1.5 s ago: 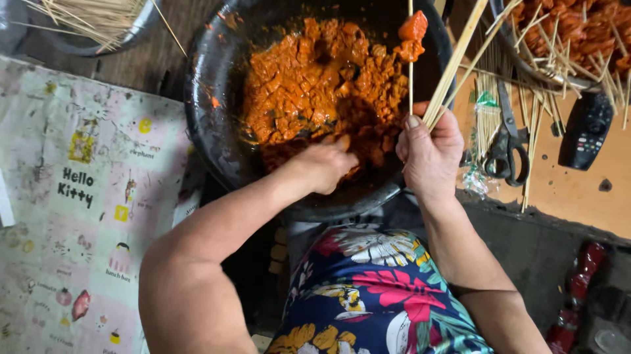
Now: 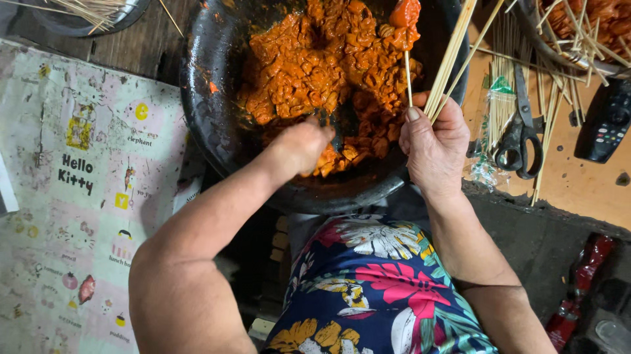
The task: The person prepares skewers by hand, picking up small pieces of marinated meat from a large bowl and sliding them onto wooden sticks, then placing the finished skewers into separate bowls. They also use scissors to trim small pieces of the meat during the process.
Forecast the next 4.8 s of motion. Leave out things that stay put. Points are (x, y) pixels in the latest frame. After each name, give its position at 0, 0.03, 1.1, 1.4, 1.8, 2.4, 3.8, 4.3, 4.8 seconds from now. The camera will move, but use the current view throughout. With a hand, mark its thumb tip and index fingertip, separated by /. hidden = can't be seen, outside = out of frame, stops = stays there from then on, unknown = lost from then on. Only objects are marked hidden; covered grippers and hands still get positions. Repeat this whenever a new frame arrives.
bunch of bare wooden skewers: (453, 57) (453, 56) (463, 59) (463, 34) (439, 14) (383, 46) (371, 59) (435, 26) (474, 31)
wooden skewer for marinated meat: (406, 37) (407, 36) (417, 35) (405, 28) (383, 24) (341, 65) (344, 89) (381, 23) (415, 14)
left hand: (305, 159)/(323, 139) (311, 145)/(322, 134) (322, 111)/(322, 113) (339, 118)/(341, 115) (329, 37)/(336, 23) outside (278, 22)/(295, 15) (282, 30)/(276, 7) (314, 86)/(318, 86)
right hand: (410, 110)/(414, 102) (411, 110)/(414, 102) (416, 113)/(420, 104) (415, 111)/(416, 103) (409, 110)/(409, 103) (392, 123)/(388, 112) (386, 128)/(383, 123) (407, 108)/(405, 100) (421, 106)/(425, 95)

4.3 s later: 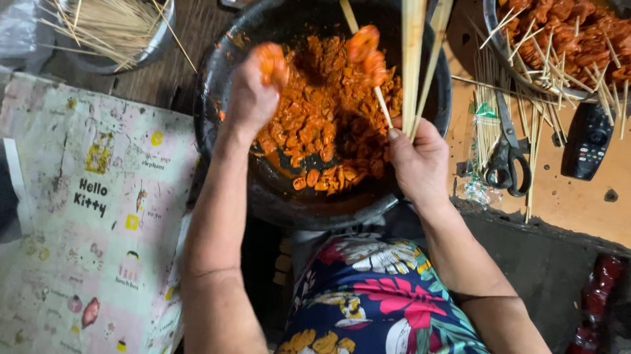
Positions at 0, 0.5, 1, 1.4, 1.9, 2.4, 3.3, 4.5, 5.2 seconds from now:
bunch of bare wooden skewers: (413, 67) (443, 70) (375, 75) (360, 96) (361, 90) (411, 63) (463, 79) (407, 58) (385, 73)
wooden skewer for marinated meat: (370, 64) (396, 57) (339, 93) (330, 112) (335, 108) (362, 73) (425, 56) (354, 68) (342, 88)
left hand: (288, 68)/(284, 51) (315, 117)/(318, 117) (269, 57)/(275, 52) (262, 48)/(264, 38) (299, 57)/(293, 46) (297, 84)/(291, 64) (318, 148)/(322, 148) (285, 18)/(287, 6) (284, 22)/(281, 12)
right hand: (393, 132)/(392, 125) (405, 130)/(408, 121) (381, 146)/(378, 140) (375, 156)/(372, 146) (376, 152)/(372, 143) (394, 143)/(394, 133) (420, 123)/(425, 115) (394, 135)/(392, 128) (383, 142)/(381, 136)

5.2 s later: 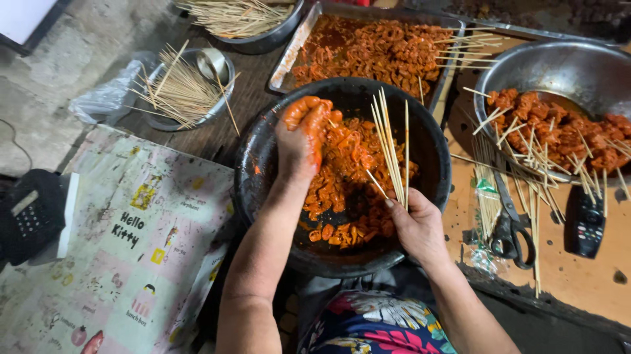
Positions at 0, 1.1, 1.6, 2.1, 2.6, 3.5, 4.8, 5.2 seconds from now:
bunch of bare wooden skewers: (391, 149) (397, 153) (610, 121) (622, 129) (387, 206) hidden (409, 142) (411, 160)
wooden skewer for marinated meat: (357, 157) (365, 160) (571, 104) (581, 173) hidden hidden hidden hidden
left hand: (320, 108)/(319, 102) (329, 137)/(331, 126) (347, 183)/(351, 169) (348, 182)/(350, 167) (346, 178)/(340, 171) (333, 165)/(327, 139) (314, 152)/(317, 143) (316, 153)/(322, 146)
right hand: (389, 203)/(387, 198) (394, 204)/(392, 199) (588, 169)/(586, 172) outside (474, 236)/(462, 221) (348, 302)/(321, 273) (397, 200)/(397, 193) (393, 194)/(396, 186)

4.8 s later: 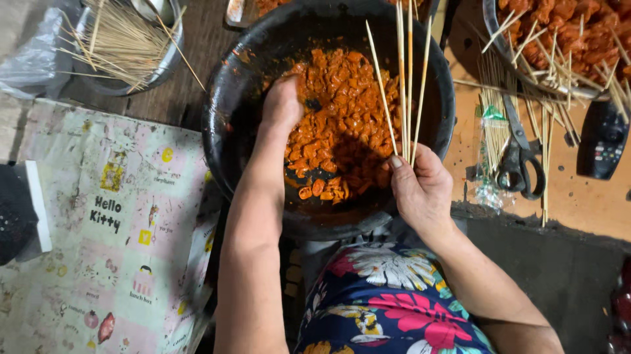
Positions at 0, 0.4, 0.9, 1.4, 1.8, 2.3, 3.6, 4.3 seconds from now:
bunch of bare wooden skewers: (407, 81) (411, 106) (361, 92) (348, 104) (346, 102) (352, 97) (396, 85) (341, 114)
wooden skewer for marinated meat: (382, 88) (385, 100) (336, 105) (330, 118) (337, 125) (336, 112) (368, 83) (324, 129)
left hand: (291, 98)/(293, 86) (293, 100)/(300, 91) (266, 63)/(271, 45) (273, 67)/(274, 54) (290, 82)/(294, 68) (305, 107)/(301, 78) (292, 129)/(300, 118) (264, 81)/(264, 70)
right hand: (396, 160)/(395, 150) (391, 153)/(393, 142) (377, 152)/(375, 151) (373, 162)/(370, 163) (373, 159)/(370, 159) (377, 156)/(382, 161) (385, 146)/(386, 143) (368, 167)/(368, 164)

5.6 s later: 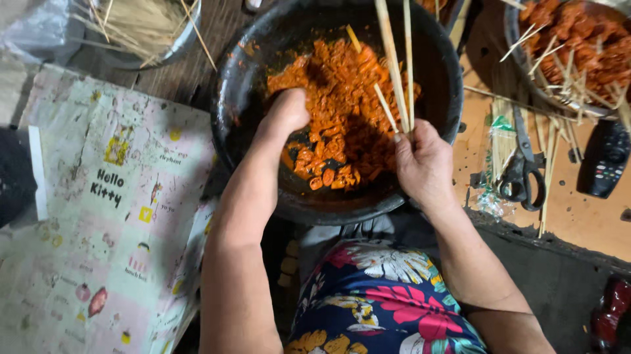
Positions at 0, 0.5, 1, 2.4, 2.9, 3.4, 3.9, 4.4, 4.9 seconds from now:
bunch of bare wooden skewers: (395, 67) (358, 93) (358, 92) (418, 63) (412, 68) (399, 60) (363, 87) (434, 59) (397, 60)
wooden skewer for marinated meat: (373, 79) (342, 110) (340, 110) (387, 59) (383, 66) (372, 68) (341, 101) (399, 53) (371, 74)
left hand: (300, 109)/(304, 103) (290, 60)/(295, 50) (308, 74)/(305, 64) (282, 93)/(286, 82) (269, 89)/(274, 85) (287, 83)/(292, 71) (286, 62)/(288, 52) (283, 89)/(287, 86) (295, 67)/(300, 63)
right hand: (398, 135)/(400, 132) (383, 151)/(391, 151) (381, 149)/(386, 152) (399, 124)/(399, 123) (397, 127)/(398, 124) (393, 130)/(394, 127) (385, 144)/(388, 144) (408, 127)/(409, 123) (397, 132)/(399, 128)

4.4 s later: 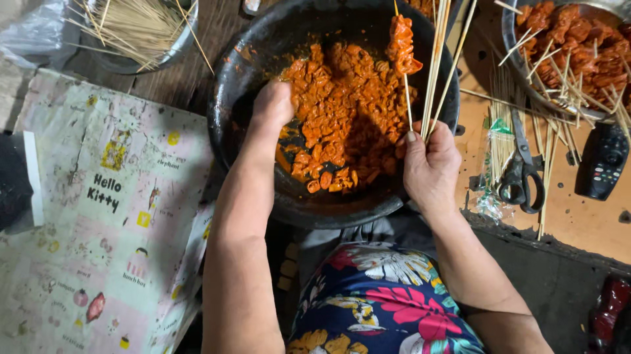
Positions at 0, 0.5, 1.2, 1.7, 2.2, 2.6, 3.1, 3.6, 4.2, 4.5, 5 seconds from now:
bunch of bare wooden skewers: (437, 67) (401, 67) (473, 61) (447, 99) (446, 98) (441, 91) (404, 61) (381, 84) (372, 91) (366, 92) (382, 80)
wooden skewer for marinated meat: (403, 61) (375, 81) (435, 53) (422, 76) (421, 74) (413, 67) (370, 73) (352, 93) (345, 99) (342, 103) (357, 91)
left hand: (285, 94)/(289, 91) (298, 73)/(303, 69) (303, 96)/(309, 82) (348, 150)/(349, 147) (315, 167)/(317, 170) (309, 187)/(314, 186) (310, 57)/(313, 47) (302, 34)/(301, 22) (302, 49)/(307, 43) (314, 62)/(317, 50) (332, 31)/(346, 46)
right hand: (411, 133)/(412, 129) (400, 138)/(402, 134) (427, 131)/(430, 125) (419, 131)/(422, 128) (419, 128)/(422, 125) (412, 133)/(415, 129) (400, 137)/(397, 132) (392, 148)/(388, 144) (391, 151)/(386, 145) (390, 150)/(384, 143) (394, 144)/(388, 140)

